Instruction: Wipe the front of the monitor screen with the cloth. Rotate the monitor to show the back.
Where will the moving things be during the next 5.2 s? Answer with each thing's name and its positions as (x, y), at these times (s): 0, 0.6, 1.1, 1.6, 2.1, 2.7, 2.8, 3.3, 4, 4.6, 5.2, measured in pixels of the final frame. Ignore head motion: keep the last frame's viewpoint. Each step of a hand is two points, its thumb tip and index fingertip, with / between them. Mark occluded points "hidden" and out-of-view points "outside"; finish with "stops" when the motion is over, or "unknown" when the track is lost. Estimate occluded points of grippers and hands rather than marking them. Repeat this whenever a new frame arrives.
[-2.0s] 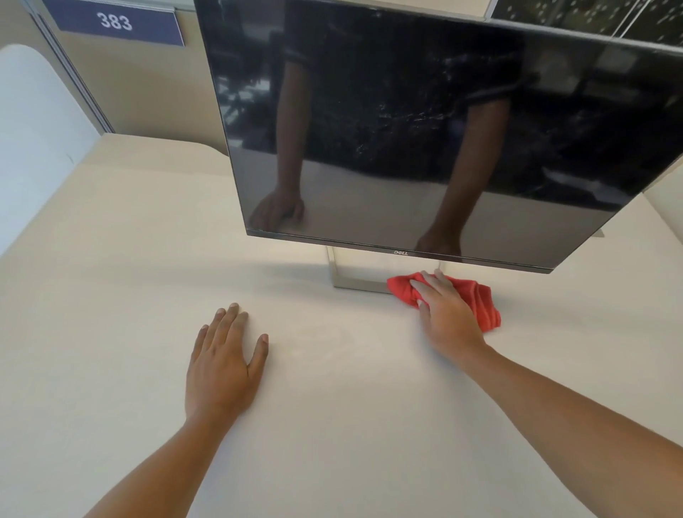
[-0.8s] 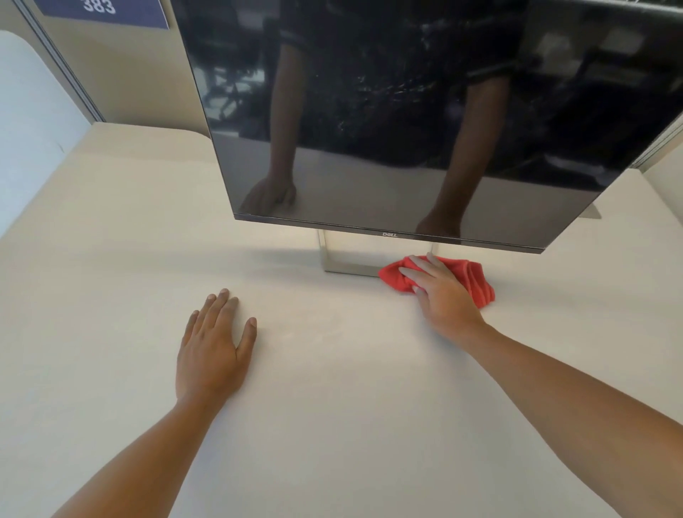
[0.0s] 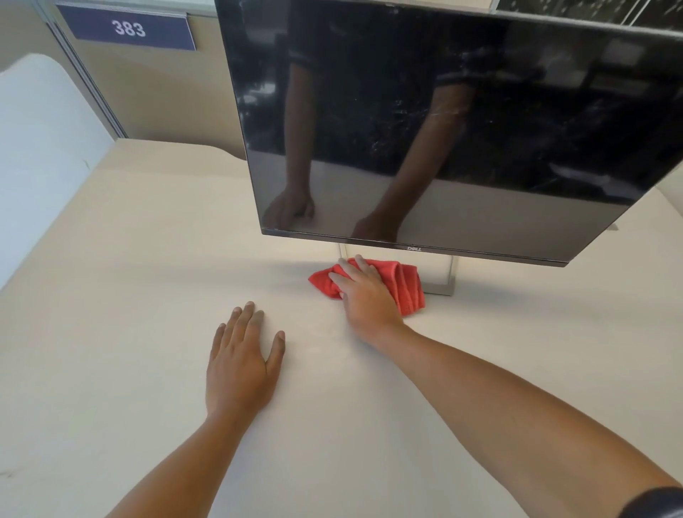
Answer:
red cloth: (374, 284) (299, 497) hidden outside outside outside outside stops
black Dell monitor with silver stand: (443, 137) (443, 137) (443, 137) (443, 137) (443, 137) (443, 137) (443, 137) (443, 137) (451, 177) (451, 225) (375, 222)
left hand: (277, 334)/(259, 313) (366, 343)/(374, 337) (385, 395)/(391, 385) (362, 403)/(360, 405) (427, 455)/(412, 407) (430, 456)/(406, 402) (442, 449)/(418, 390) (552, 141)/(510, 29) (560, 45)/outside (524, 38)/(467, 44) (455, 52)/(453, 30)
right hand: (351, 290)/(334, 272) (349, 383)/(349, 321) (409, 412)/(400, 406) (455, 420)/(449, 407) (446, 455)/(437, 406) (444, 450)/(441, 399) (460, 427)/(455, 377) (665, 87)/(679, 10) outside/(673, 64) outside (578, 43)/(589, 97)

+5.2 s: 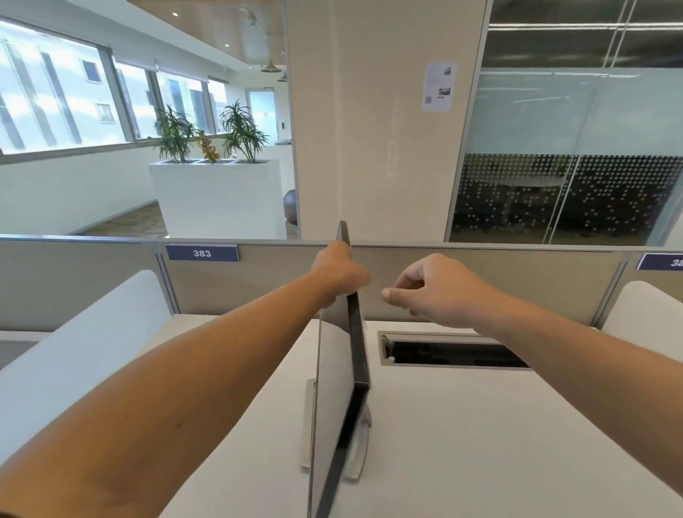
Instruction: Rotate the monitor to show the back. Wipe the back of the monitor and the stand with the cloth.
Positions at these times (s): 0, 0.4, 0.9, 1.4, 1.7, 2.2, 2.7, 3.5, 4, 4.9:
black Dell monitor with silver stand: (341, 368) (318, 366) (333, 354) (331, 348) (337, 345) (357, 333) (364, 330) (364, 329) stops
left hand: (357, 279)/(352, 272) (347, 290)/(356, 286) (341, 295)/(370, 271) (307, 327)/(294, 292) (291, 308)/(294, 275) (289, 273)/(294, 276) (294, 273)/(301, 264) (303, 277)/(303, 258) outside/(353, 480) outside
right hand: (376, 290)/(395, 306) (433, 292)/(404, 278) (450, 260)/(407, 231) (419, 262)/(410, 259) (430, 263)/(425, 261) (446, 269)/(445, 270) (466, 268)/(465, 252) (468, 279)/(470, 254) outside/(404, 476) outside

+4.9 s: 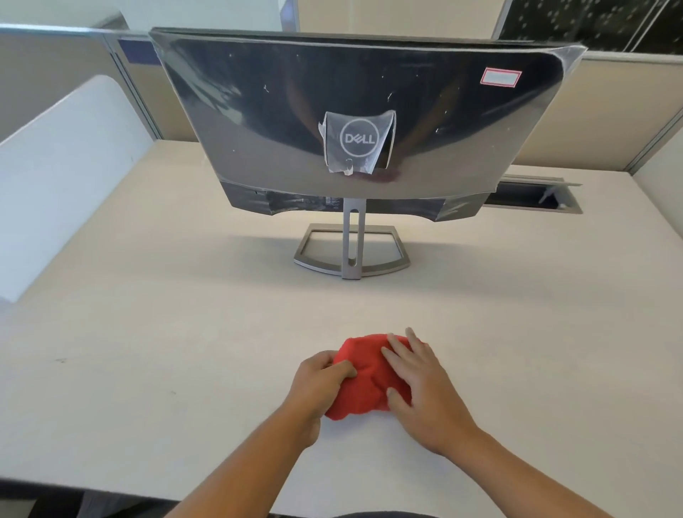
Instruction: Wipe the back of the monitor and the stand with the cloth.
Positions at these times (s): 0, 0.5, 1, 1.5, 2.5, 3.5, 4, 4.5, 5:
red cloth: (370, 376) (444, 351) (235, 171) outside (135, 16) (86, 67) (207, 170) (140, 184) (203, 181)
left hand: (353, 370)/(358, 367) (383, 344)/(412, 338) (359, 300)/(379, 272) (196, 126)/(218, 113) (184, 41)/(194, 22) stops
right hand: (388, 382)/(381, 339) (370, 329)/(389, 304) (331, 258)/(354, 210) (272, 178)/(266, 134) (297, 136)/(274, 78) (218, 160)/(205, 148) (293, 224)/(294, 218) (251, 232)/(257, 208) (286, 208)/(311, 194)

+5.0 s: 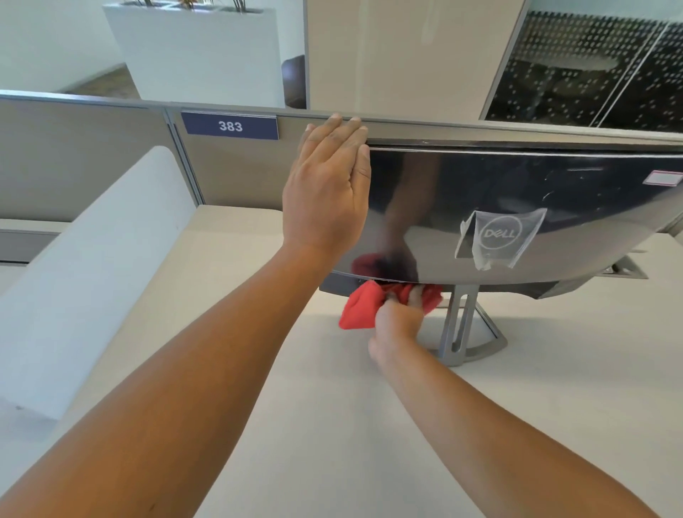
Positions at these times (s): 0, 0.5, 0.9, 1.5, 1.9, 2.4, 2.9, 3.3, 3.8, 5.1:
red cloth: (384, 302) (400, 302) (291, 325) (468, 186) (489, 203) (433, 152) (632, 161) (570, 262) (592, 200) (583, 304)
left hand: (355, 144)/(359, 128) (354, 144)/(357, 128) (356, 143)/(359, 126) (357, 144)/(358, 127) (356, 145)/(357, 127) (352, 139)/(360, 121) (427, 145)/(404, 114) (553, 157)/(527, 131) (534, 159)/(524, 135) (535, 161)/(523, 136)
right hand: (387, 293)/(410, 276) (415, 290)/(433, 279) (295, 299)/(294, 269) (463, 213)/(448, 179) (494, 223)/(468, 198) (417, 170)/(389, 139) (598, 189)/(596, 154) (548, 283)/(532, 275) (558, 220)/(548, 205) (565, 316)/(552, 304)

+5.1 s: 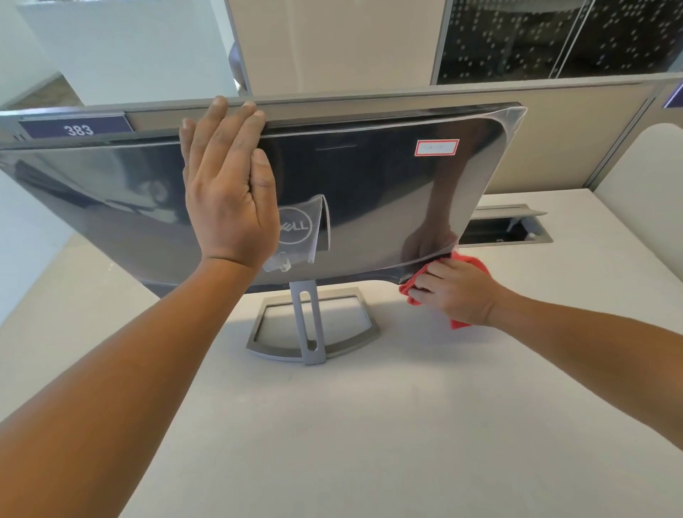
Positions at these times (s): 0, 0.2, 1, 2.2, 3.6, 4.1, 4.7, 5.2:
red cloth: (448, 283) (391, 296) (364, 296) (436, 258) (381, 288) (432, 197) (410, 195) (311, 227)
left hand: (248, 147)/(253, 116) (246, 147)/(255, 116) (246, 145)/(254, 111) (247, 145)/(254, 107) (249, 145)/(254, 109) (250, 144)/(255, 108) (252, 148)/(255, 110) (221, 172)/(222, 121)
right hand: (432, 298)/(418, 287) (373, 303)/(369, 299) (389, 269)/(406, 264) (454, 246)/(463, 235) (363, 273)/(376, 287) (422, 174)/(438, 158) (360, 215)/(377, 165) (285, 262)/(249, 236)

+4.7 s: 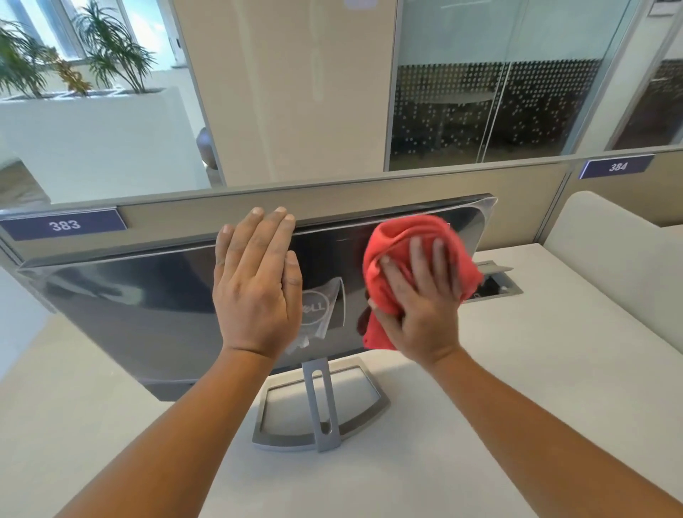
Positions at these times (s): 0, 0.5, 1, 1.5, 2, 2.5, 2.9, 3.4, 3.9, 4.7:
red cloth: (416, 272) (329, 308) (222, 301) (224, 288) (190, 343) (303, 359) (240, 455) outside outside outside
left hand: (283, 247)/(282, 215) (258, 271)/(257, 227) (90, 283)/(106, 243) (68, 279)/(103, 249) (56, 268)/(99, 246) (65, 276)/(106, 249) outside/(136, 477) outside outside (274, 504)/(329, 486)
right hand: (371, 292)/(385, 249) (304, 345)/(271, 324) (189, 344)/(147, 323) (197, 335)/(152, 310) (137, 388)/(188, 370) (313, 393)/(300, 386) (240, 449)/(197, 433) (274, 497)/(288, 453) outside/(340, 497) outside/(357, 509)

